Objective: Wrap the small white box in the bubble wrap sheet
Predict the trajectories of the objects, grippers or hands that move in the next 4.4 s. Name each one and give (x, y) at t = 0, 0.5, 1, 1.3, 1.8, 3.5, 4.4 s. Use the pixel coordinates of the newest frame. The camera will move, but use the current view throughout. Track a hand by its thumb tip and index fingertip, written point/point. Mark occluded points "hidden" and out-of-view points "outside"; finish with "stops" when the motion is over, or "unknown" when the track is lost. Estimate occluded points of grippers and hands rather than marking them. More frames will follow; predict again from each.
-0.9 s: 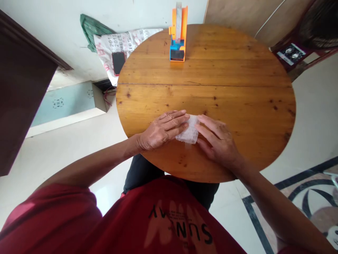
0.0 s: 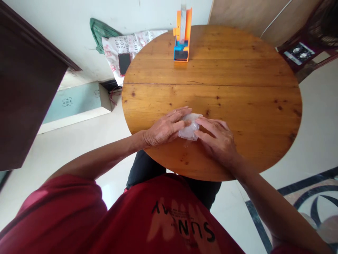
small white box with red logo: hidden (201, 114) (202, 105) (200, 104) (199, 107) (203, 104) (205, 108)
bubble wrap sheet: (190, 127) (201, 110) (202, 103) (200, 101) (199, 104) (203, 103) (205, 108)
left hand: (182, 134)/(192, 125) (201, 108)/(202, 109) (206, 94)/(206, 101) (204, 88)/(202, 99) (205, 88)/(201, 101) (212, 106)/(211, 97) (213, 113)/(211, 104)
right hand: (200, 135)/(193, 137) (201, 124)/(206, 95) (205, 108)/(214, 86) (200, 110)/(207, 96) (199, 113)/(199, 98) (205, 103)/(207, 90) (218, 98)/(216, 92)

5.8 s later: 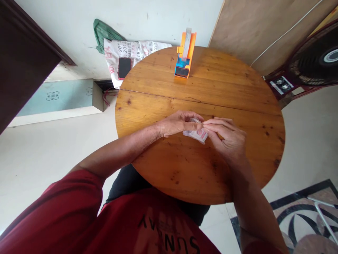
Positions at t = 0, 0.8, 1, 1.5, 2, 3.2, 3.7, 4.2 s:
small white box with red logo: (198, 133) (196, 131) (199, 124) stops
bubble wrap sheet: (196, 132) (194, 131) (197, 124) (200, 124) (199, 125) (200, 126) (201, 127) (200, 124)
left hand: (205, 129)/(204, 122) (201, 122)/(203, 121) (201, 118)/(203, 114) (203, 118)/(206, 115) (197, 113)/(196, 113) (204, 124)/(206, 121) (202, 127)/(206, 123) (197, 132)/(207, 111)
right hand: (205, 128)/(199, 131) (204, 135)/(198, 128) (212, 133)/(213, 119) (200, 133)/(210, 112) (201, 133)/(208, 111) (201, 131)/(206, 114) (200, 131)/(203, 118) (201, 132)/(207, 113)

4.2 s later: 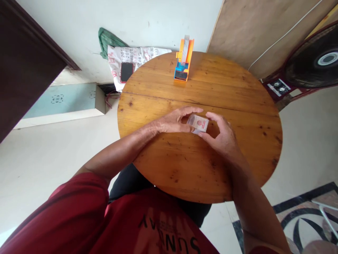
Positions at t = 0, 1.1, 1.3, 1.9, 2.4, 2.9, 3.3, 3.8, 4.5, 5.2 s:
left hand: (195, 131)/(204, 111) (193, 133)/(200, 120) (194, 133)/(199, 120) (192, 135)/(200, 113) (191, 136)/(202, 115) (193, 134)/(199, 123) (192, 117)/(192, 113) (195, 122)/(194, 116) (194, 122)/(193, 121) (189, 112)/(189, 113)
right hand: (199, 132)/(204, 114) (199, 131)/(204, 114) (199, 131)/(203, 115) (200, 133)/(203, 115) (198, 136)/(202, 114) (198, 132)/(202, 114) (209, 136)/(209, 114) (199, 134)/(202, 114) (197, 134)/(200, 116) (209, 129)/(209, 117)

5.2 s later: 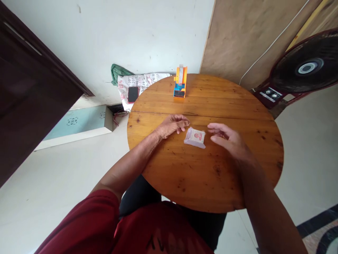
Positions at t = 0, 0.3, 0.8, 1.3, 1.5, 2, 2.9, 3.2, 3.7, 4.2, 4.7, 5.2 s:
left hand: (189, 123)/(189, 124) (195, 131)/(193, 129) (193, 131)/(193, 131) (194, 128)/(192, 127) (195, 131)/(192, 130) (196, 130)/(193, 129) (189, 127)/(192, 128) (185, 130)/(189, 128) (188, 133)/(196, 135) (185, 131)/(189, 134) (185, 132)/(189, 135) (198, 137)/(193, 133)
right hand: (209, 137)/(208, 127) (197, 144)/(198, 125) (196, 146)/(198, 126) (198, 143)/(201, 124) (198, 143)/(200, 125) (197, 143)/(200, 125) (204, 137)/(203, 127) (209, 136)/(207, 121) (208, 138)/(200, 121) (199, 137)/(200, 132) (199, 132)/(197, 135) (201, 127)/(199, 131)

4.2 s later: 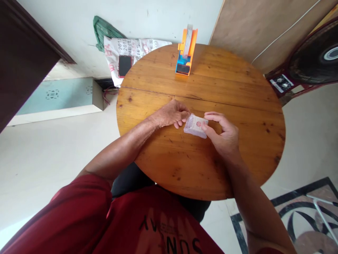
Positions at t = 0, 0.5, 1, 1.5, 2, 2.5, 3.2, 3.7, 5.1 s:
small white box with red logo: (198, 126) (198, 125) (198, 127) (201, 127) (198, 136) hidden hidden hidden (196, 124)
bubble wrap sheet: (196, 126) (196, 126) (197, 128) (202, 123) (205, 123) (204, 126) (199, 126) (195, 125) (201, 116)
left hand: (186, 117)/(190, 120) (186, 119)/(191, 122) (201, 126)/(195, 120) (200, 138)/(208, 103) (210, 129)/(215, 113) (202, 126)/(202, 123) (207, 118)/(195, 119) (210, 117)/(199, 117) unknown
right hand: (202, 125)/(204, 119) (203, 120)/(200, 123) (206, 114)/(203, 118) (221, 101)/(213, 102) (233, 94)/(225, 99) (233, 87)/(229, 93) (238, 94)/(238, 105) (196, 113)/(201, 116) (210, 102)/(198, 110)

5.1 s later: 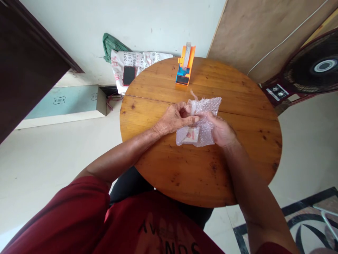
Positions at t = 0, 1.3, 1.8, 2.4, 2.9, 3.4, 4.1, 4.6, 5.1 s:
small white box with red logo: (192, 134) (192, 134) (192, 134) (192, 134) (192, 134) (192, 134) (202, 130) (223, 134) (240, 137)
bubble wrap sheet: (199, 123) (197, 118) (191, 119) (186, 119) (188, 126) (188, 133) stops
right hand: (207, 110)/(196, 117) (213, 116)/(224, 104) (215, 118)/(212, 114) (201, 132)/(191, 120) (209, 120)/(207, 138) (201, 140)/(201, 135) (204, 137)/(202, 132) unknown

